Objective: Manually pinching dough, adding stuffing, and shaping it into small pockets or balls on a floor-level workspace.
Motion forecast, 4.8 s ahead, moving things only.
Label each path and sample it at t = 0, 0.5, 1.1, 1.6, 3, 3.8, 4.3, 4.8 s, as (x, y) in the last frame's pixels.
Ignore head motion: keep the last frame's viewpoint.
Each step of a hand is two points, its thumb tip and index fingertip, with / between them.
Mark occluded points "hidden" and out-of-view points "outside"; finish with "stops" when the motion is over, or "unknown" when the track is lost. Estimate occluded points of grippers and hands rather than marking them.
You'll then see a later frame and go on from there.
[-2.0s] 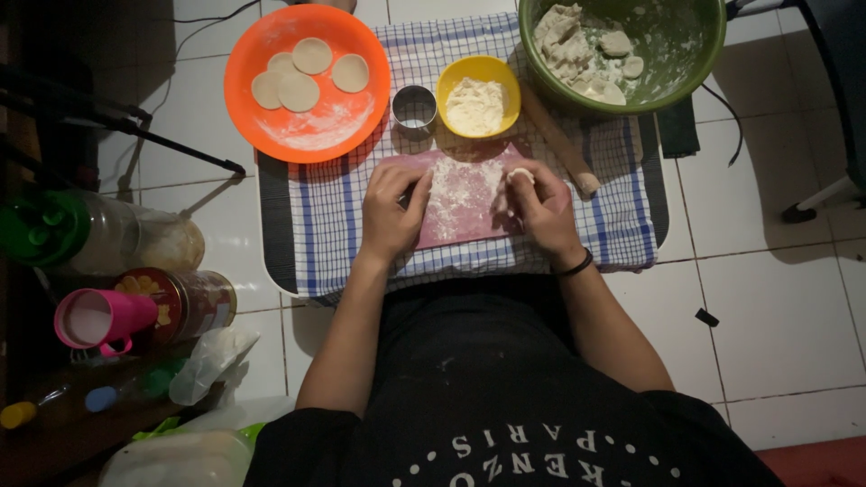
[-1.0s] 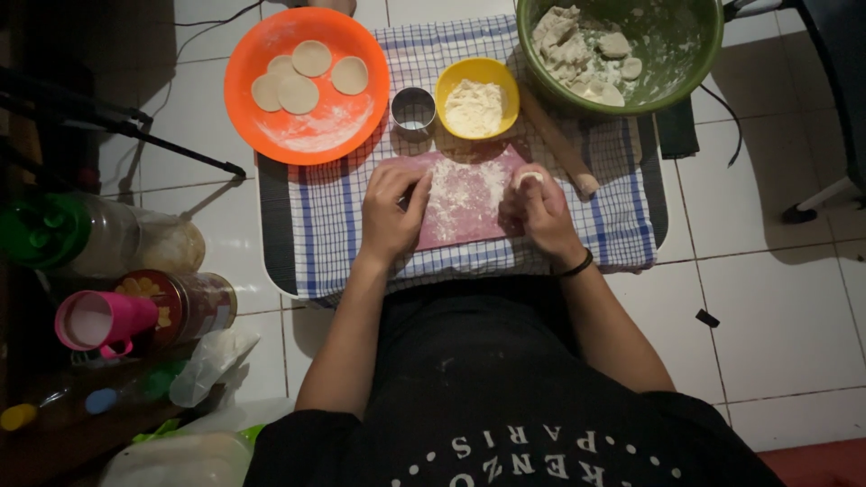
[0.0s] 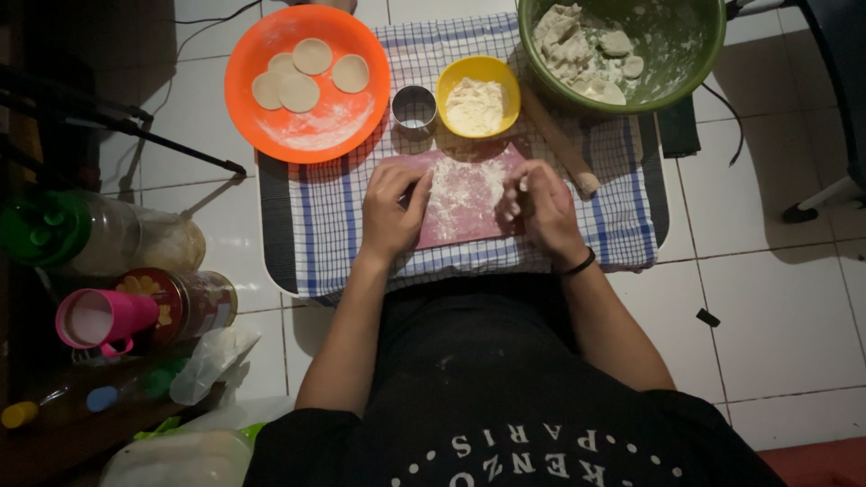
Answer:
small piece of dough: (522, 184) (523, 174) (521, 171) (522, 181) hidden hidden (531, 164) (519, 181)
right hand: (536, 168)/(514, 175) (538, 160)/(511, 141) (514, 179)/(512, 152) (537, 165)/(526, 172) (492, 183)/(496, 175) (498, 179)/(495, 162) (554, 146)/(524, 147) (514, 180)/(500, 180)

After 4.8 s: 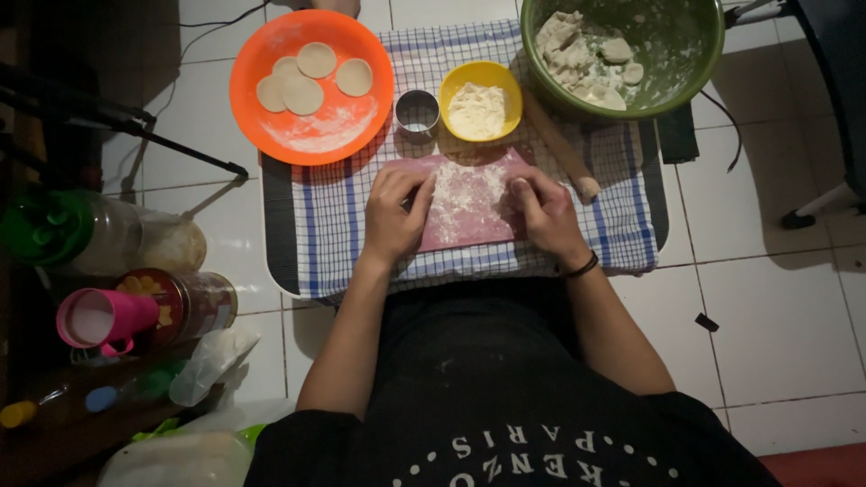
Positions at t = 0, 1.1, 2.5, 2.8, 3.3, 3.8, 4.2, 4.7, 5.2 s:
small piece of dough: (520, 185) (519, 184) (505, 179) (502, 183) (513, 181) (521, 184) (516, 179) (518, 187) (516, 193)
right hand: (515, 185)/(501, 184) (507, 187)/(502, 171) (493, 188)/(502, 164) (491, 188)/(504, 174) (501, 190)/(499, 166) (516, 185)/(505, 183) (506, 184)/(506, 165) (523, 177)/(505, 190) (510, 189)/(502, 189)

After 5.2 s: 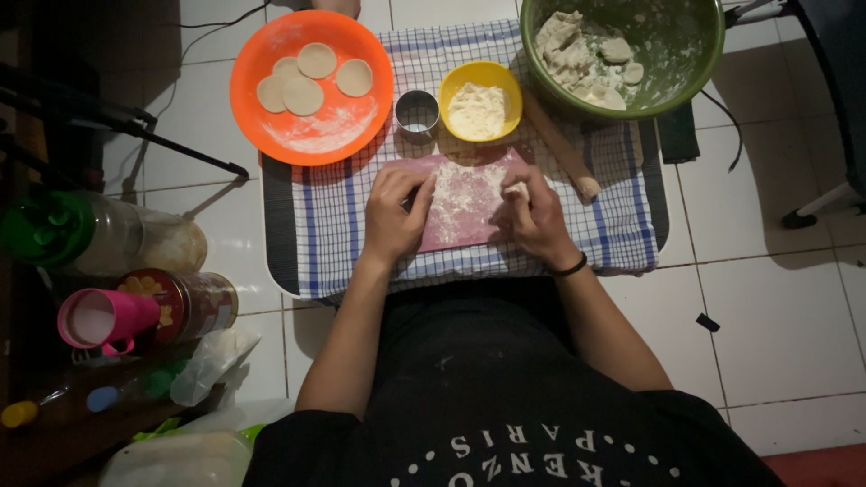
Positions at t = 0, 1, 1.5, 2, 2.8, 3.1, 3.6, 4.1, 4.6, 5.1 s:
small piece of dough: (517, 189) (515, 178) (518, 186) (518, 183) (517, 178) (517, 186) (521, 191) (525, 195) (529, 172) (518, 190)
right hand: (511, 186)/(503, 186) (509, 183)/(508, 161) (527, 173)/(511, 189) (515, 183)/(512, 204) (514, 178)/(511, 153) (529, 174)/(506, 176) (520, 179)/(511, 197) (527, 189)/(512, 218) (523, 174)/(511, 155) (506, 188)/(510, 181)

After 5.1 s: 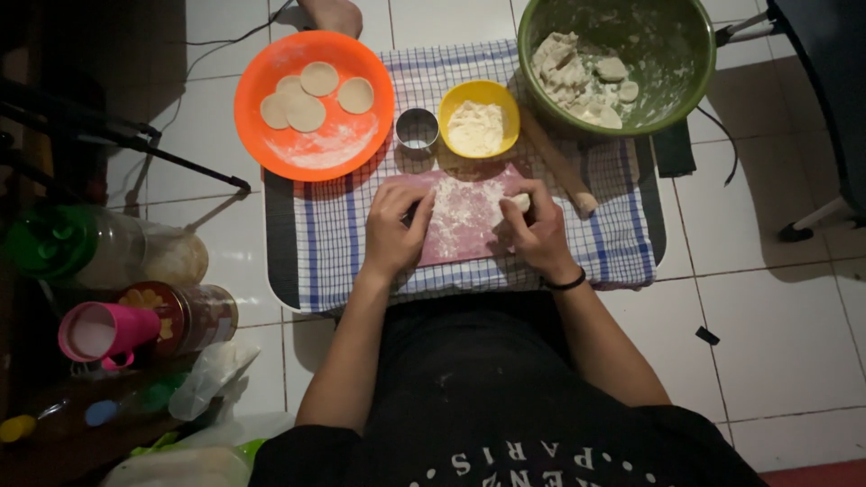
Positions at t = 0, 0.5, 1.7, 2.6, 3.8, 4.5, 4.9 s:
small piece of dough: (517, 203) hidden (497, 159) (459, 120) (514, 192) (480, 215) (495, 208)
right hand: (505, 201)/(509, 194) (526, 192)/(516, 221) (495, 172)/(500, 147) (465, 129)/(459, 123) (514, 187)/(506, 181) (473, 229)/(471, 192) (473, 228)/(454, 201)

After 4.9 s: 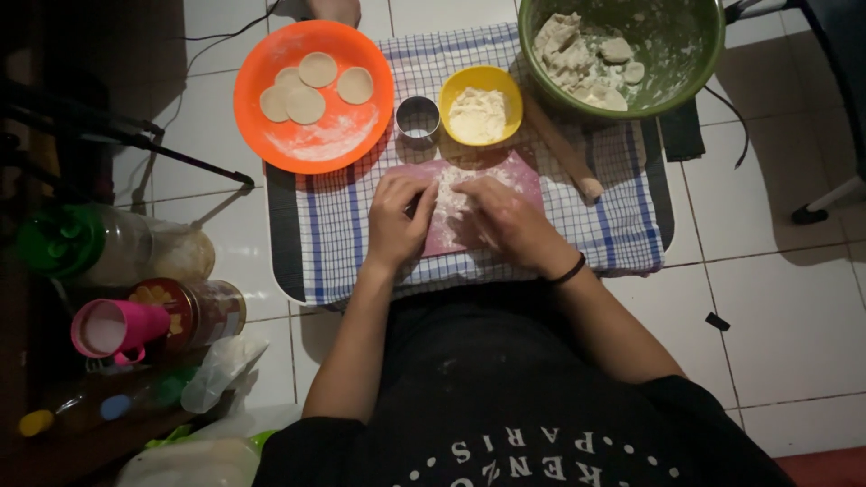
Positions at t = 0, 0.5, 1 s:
small piece of dough: (497, 195) (514, 187) (521, 178)
right hand: (475, 216)/(455, 189) (514, 182)/(511, 202) (514, 179)/(507, 155)

